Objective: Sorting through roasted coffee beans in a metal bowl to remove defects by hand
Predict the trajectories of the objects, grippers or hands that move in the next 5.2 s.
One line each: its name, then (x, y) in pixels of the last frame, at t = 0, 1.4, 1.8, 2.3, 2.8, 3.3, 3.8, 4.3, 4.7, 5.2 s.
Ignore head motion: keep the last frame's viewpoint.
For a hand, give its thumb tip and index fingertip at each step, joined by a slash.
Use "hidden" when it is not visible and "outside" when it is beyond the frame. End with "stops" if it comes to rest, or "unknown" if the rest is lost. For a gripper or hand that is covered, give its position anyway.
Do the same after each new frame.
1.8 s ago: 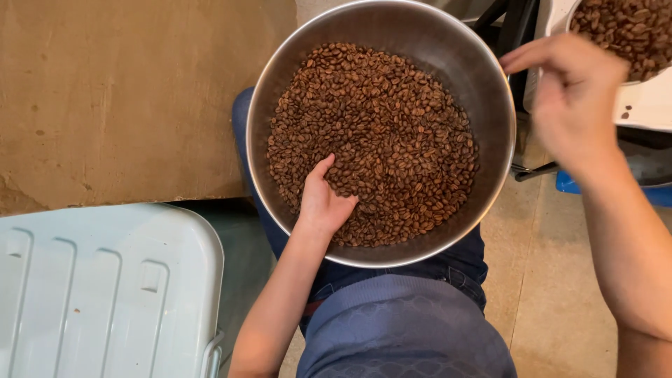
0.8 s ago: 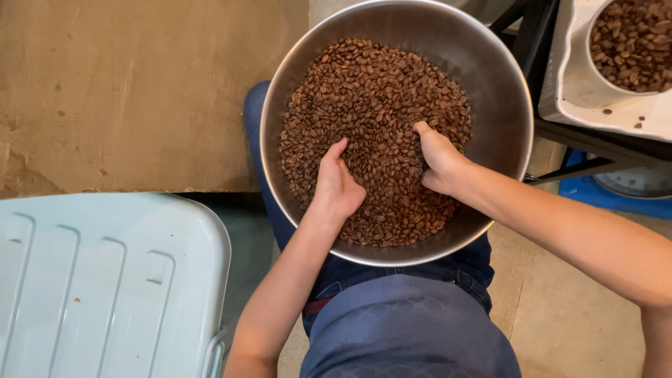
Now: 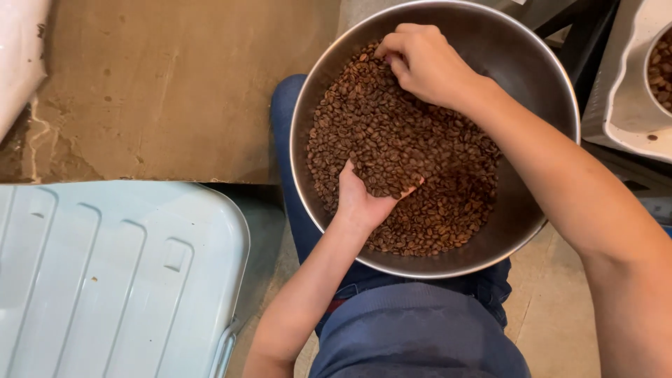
left hand: (360, 152)/(391, 139) (355, 145)/(384, 151) stops
right hand: (396, 63)/(383, 58) (428, 120)/(406, 126) (395, 144)/(386, 139) (421, 129)/(410, 139) (417, 155)/(401, 155) (425, 166)/(412, 163) (410, 178)/(402, 178) (417, 178)/(410, 169) (413, 176)/(407, 175) (447, 153)/(438, 167)

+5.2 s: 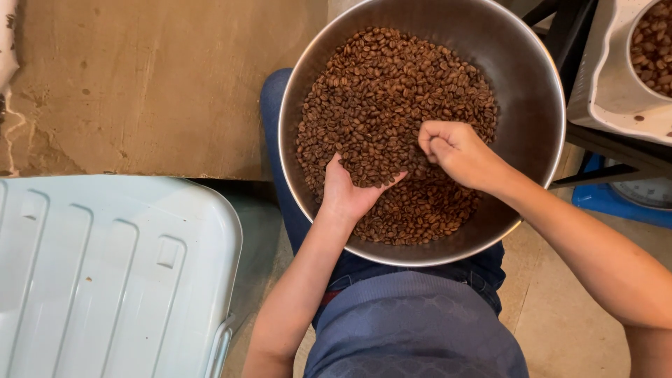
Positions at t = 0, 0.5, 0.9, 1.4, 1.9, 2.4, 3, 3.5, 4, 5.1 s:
right hand: (437, 142)/(429, 156) (411, 121)/(399, 115) (398, 113)/(393, 116) (413, 104)/(397, 111) (393, 103)/(382, 96) (406, 87)/(403, 93) (414, 145)/(397, 148) (387, 169)/(374, 163) (390, 162)/(380, 164) (424, 154)/(414, 148)

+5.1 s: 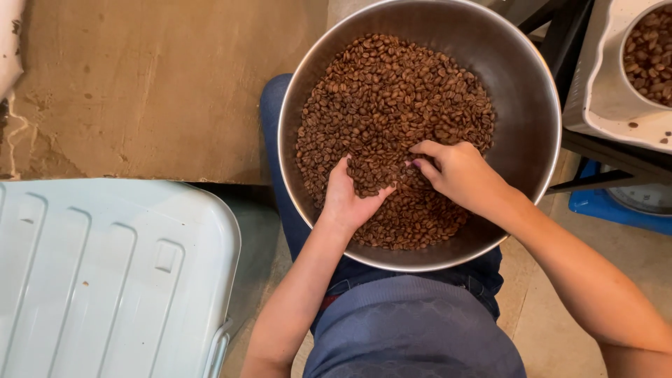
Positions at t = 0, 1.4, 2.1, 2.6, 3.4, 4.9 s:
left hand: (349, 144)/(375, 147) (352, 147)/(376, 144) (357, 167)/(365, 162) (358, 166)/(359, 172) (373, 164)/(397, 161) (381, 162)/(403, 155)
right hand: (423, 158)/(413, 152) (423, 194)/(414, 201) (453, 164)/(439, 174) (489, 140)/(469, 142) (463, 150)/(450, 148) (439, 167)/(431, 164)

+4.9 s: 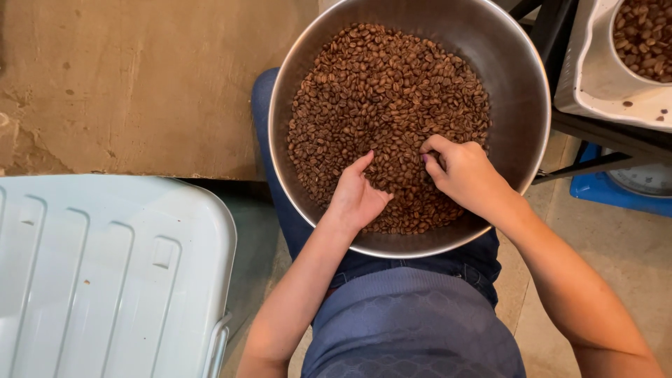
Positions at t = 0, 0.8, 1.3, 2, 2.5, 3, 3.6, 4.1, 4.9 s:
left hand: (373, 154)/(396, 146) (378, 128)/(377, 147) (368, 146)/(384, 143) (330, 145)/(348, 142) (295, 149)/(311, 150) (291, 157)/(305, 156) (316, 131)/(327, 122) (328, 98)/(349, 99) (337, 92)/(359, 94)
right hand: (431, 157)/(423, 155) (425, 159)/(420, 157) (423, 158)/(418, 157) (431, 150)/(425, 148) (428, 149)/(422, 149) (428, 149)/(422, 150) (436, 143)/(429, 144) (432, 147)/(425, 149) (430, 145)/(424, 146)

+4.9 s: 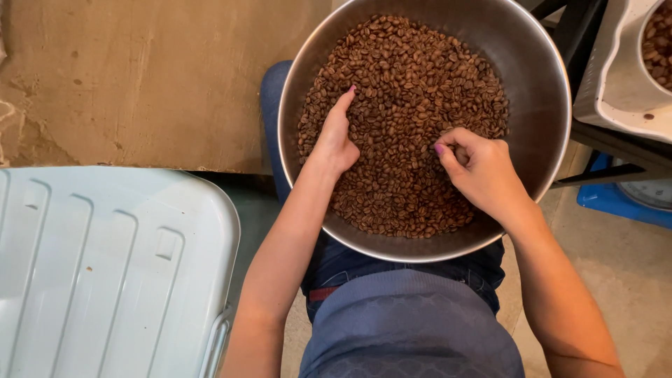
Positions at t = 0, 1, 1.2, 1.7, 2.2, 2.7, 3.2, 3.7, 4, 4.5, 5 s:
left hand: (353, 91)/(374, 93) (403, 102)/(397, 124) (395, 109)/(395, 125) (389, 116)/(406, 131) (400, 101)/(396, 122) (391, 103)/(393, 121) (392, 97)/(395, 115) (385, 107)/(397, 121) (386, 107)/(393, 123) (384, 111)/(395, 124) (383, 115)/(396, 128)
right hand: (445, 149)/(438, 149) (434, 165)/(426, 158) (418, 168)/(407, 162) (411, 169)/(403, 163) (433, 159)/(427, 164) (476, 147)/(459, 150) (438, 117)/(424, 112) (440, 112)/(429, 108) (431, 115)/(422, 112) (432, 114)/(423, 122) (434, 111)/(429, 116)

